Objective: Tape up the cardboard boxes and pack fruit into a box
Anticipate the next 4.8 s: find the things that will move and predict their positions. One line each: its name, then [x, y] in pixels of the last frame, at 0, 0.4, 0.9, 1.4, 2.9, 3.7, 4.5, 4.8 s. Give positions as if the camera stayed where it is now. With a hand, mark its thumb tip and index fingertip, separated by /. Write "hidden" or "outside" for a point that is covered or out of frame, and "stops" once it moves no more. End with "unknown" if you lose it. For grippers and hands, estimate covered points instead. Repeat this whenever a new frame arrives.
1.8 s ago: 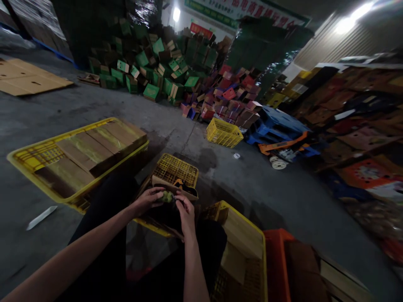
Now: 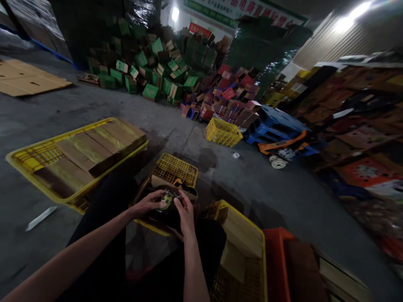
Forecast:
left hand: [166, 204]/[171, 194] [166, 202]/[169, 193] [166, 201]/[169, 192] [162, 193]/[166, 191] [163, 194]/[163, 190] [164, 197]/[166, 186] [164, 203]/[167, 189] [163, 194]/[166, 190]

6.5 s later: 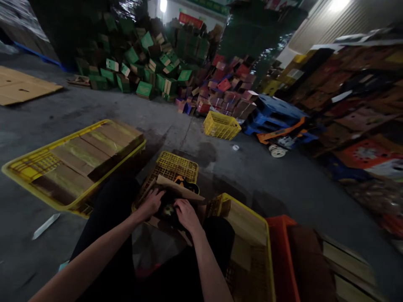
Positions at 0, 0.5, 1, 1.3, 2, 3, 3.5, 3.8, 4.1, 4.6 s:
plastic-wrapped green fruit: [168, 210] [169, 190] [170, 196] [174, 198] [173, 198] [173, 195] [173, 197] [174, 194] [173, 195] [171, 196]
left hand: [164, 201]/[167, 192] [168, 197]/[170, 188] [168, 196]/[170, 187] [169, 201]/[171, 188] [166, 193]/[164, 193] [168, 198]/[168, 190] [168, 201]/[170, 193] [168, 195]/[168, 183] [168, 197]/[170, 189] [168, 201]/[169, 187]
right hand: [180, 208]/[173, 207] [179, 202]/[176, 195] [179, 200]/[180, 189] [185, 196]/[183, 196] [184, 196]/[183, 195] [184, 196]/[182, 193] [183, 195]/[180, 192] [181, 200]/[183, 188] [181, 200]/[182, 186] [180, 200]/[177, 191]

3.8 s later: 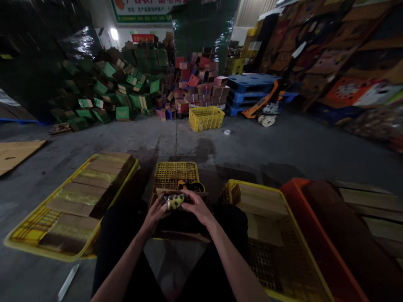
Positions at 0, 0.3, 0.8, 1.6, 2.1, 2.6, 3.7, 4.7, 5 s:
plastic-wrapped green fruit: [174, 201] [173, 202] [171, 205] [170, 204] [170, 206] [170, 203] [158, 199] hidden hidden
right hand: [183, 204]/[181, 191] [182, 204]/[179, 190] [180, 204]/[176, 197] [181, 202]/[176, 195] [178, 206]/[176, 198] [182, 201]/[180, 193] [181, 210]/[177, 212] [183, 197]/[184, 194] [181, 199]/[179, 196]

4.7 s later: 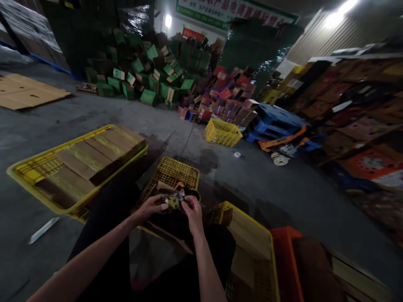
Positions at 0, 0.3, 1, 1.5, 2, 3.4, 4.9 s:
plastic-wrapped green fruit: [174, 201] [173, 205] [172, 203] [174, 204] [173, 202] [166, 207] [165, 197]
left hand: [167, 205]/[172, 197] [168, 203]/[172, 195] [165, 195]/[167, 196] [168, 214]/[172, 194] [167, 202]/[170, 199] [165, 197]/[167, 202] [164, 202]/[165, 195]
right hand: [183, 200]/[184, 197] [181, 201]/[179, 198] [184, 199]/[181, 196] [185, 200]/[185, 194] [182, 201]/[178, 200] [175, 206]/[173, 201] [181, 201]/[178, 198]

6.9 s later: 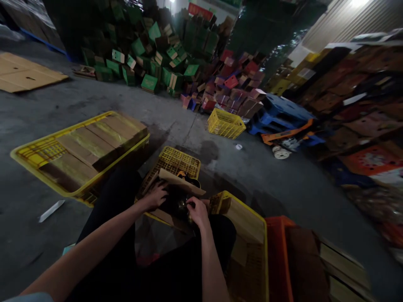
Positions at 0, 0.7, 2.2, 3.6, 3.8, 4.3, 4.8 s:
plastic-wrapped green fruit: [183, 205] [174, 188] [177, 192] stops
left hand: [165, 198]/[169, 196] [172, 194]/[175, 183] [172, 193]/[168, 189] [171, 196]/[174, 181] [171, 198]/[176, 184] [171, 194]/[176, 187] [170, 198]/[173, 182]
right hand: [190, 204]/[186, 203] [189, 197]/[185, 188] [190, 191]/[189, 191] [187, 192]/[186, 188] [187, 193]/[185, 192] [188, 194]/[186, 192] [184, 197]/[184, 188]

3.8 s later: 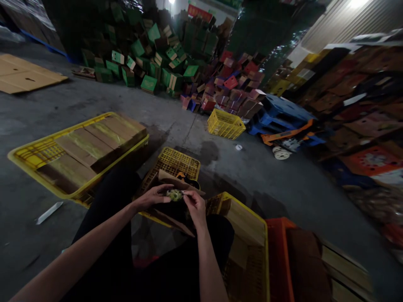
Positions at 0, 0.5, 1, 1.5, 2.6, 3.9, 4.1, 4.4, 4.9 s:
plastic-wrapped green fruit: [175, 195] [176, 194] [173, 195] [173, 195] [173, 196] [170, 195] [169, 195] [162, 184] [153, 186]
left hand: [169, 200]/[174, 186] [169, 196]/[174, 189] [168, 200]/[171, 184] [167, 196]/[165, 192] [168, 200]/[173, 188] [169, 201]/[171, 189] [169, 201]/[171, 189] [165, 190]/[166, 177] [162, 197]/[167, 195]
right hand: [185, 195]/[183, 194] [186, 196]/[184, 194] [182, 199]/[182, 189] [179, 201]/[180, 190] [183, 196]/[181, 192] [176, 200]/[175, 192] [178, 199]/[176, 191] [189, 197]/[186, 192] [189, 205]/[188, 198]

